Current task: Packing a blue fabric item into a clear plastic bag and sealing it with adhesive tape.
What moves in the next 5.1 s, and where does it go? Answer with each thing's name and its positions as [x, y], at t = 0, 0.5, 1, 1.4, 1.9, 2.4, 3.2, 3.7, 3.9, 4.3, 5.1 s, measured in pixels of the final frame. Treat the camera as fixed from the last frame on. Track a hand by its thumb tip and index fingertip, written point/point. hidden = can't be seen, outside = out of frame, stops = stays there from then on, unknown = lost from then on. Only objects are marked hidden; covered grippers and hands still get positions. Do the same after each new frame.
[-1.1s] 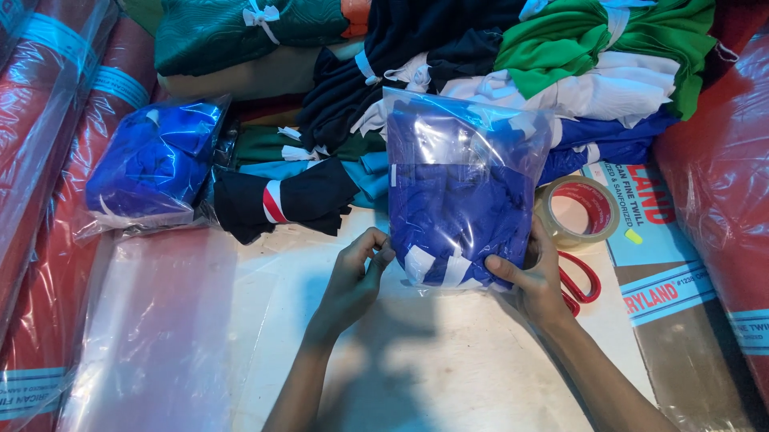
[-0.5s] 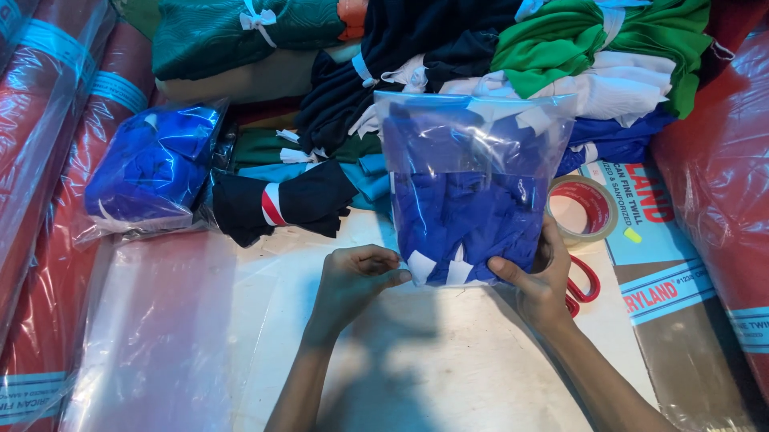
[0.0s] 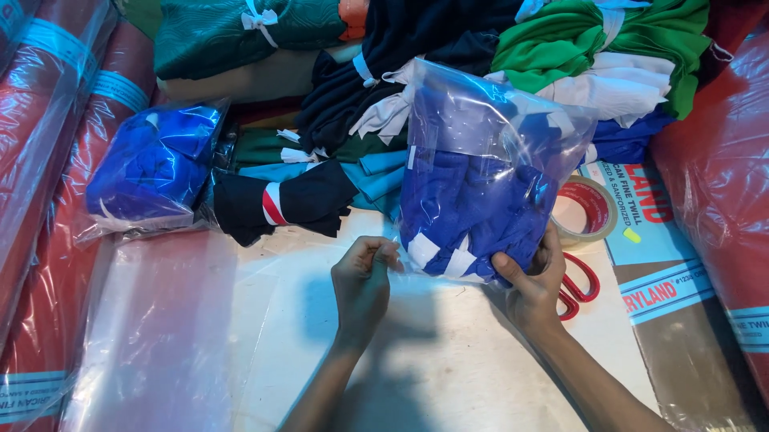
clear plastic bag with blue fabric: [483, 182] [465, 193] [420, 225] [425, 225] [420, 233] [417, 237] [416, 236] [417, 236] [416, 235] [418, 229] [430, 205]
left hand: [387, 241]/[395, 251] [399, 246]/[395, 256] [410, 251]/[383, 213] [419, 249]/[393, 209] [397, 229]/[378, 207] [413, 226]/[358, 191] [409, 227]/[353, 192] [407, 230]/[357, 196] [396, 225]/[357, 197] [353, 206]/[350, 187] [400, 240]/[388, 201]
right hand: [489, 253]/[520, 209] [484, 261]/[510, 213] [472, 265]/[473, 218] [478, 240]/[499, 183] [422, 203]/[496, 139] [422, 206]/[495, 142] [428, 215]/[494, 148] [434, 208]/[492, 155] [456, 202]/[461, 192] [483, 188]/[463, 186] [487, 215]/[463, 180]

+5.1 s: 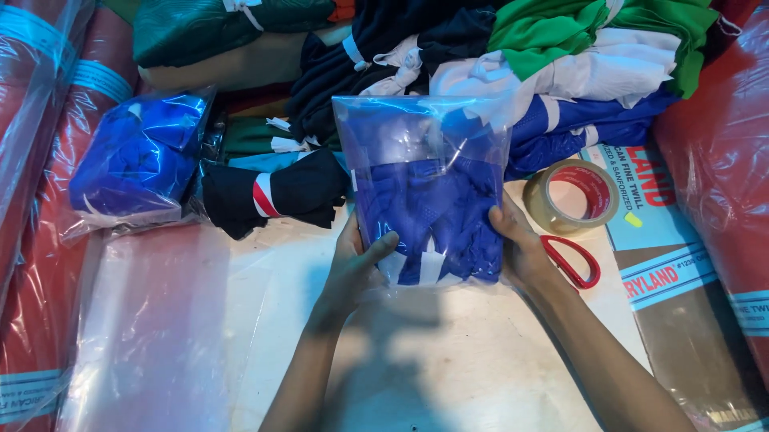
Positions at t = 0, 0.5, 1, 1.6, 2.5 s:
clear plastic bag with blue fabric: [427, 194] [414, 175] [446, 154] [398, 187] [375, 187]
left hand: [397, 232]/[383, 191] [313, 228]/[344, 171] [413, 267]/[382, 234] [388, 245]/[371, 199] [353, 246]/[344, 192]
right hand: [486, 204]/[461, 168] [464, 236]/[453, 207] [494, 220]/[482, 191] [460, 261]/[448, 198] [450, 251]/[450, 250]

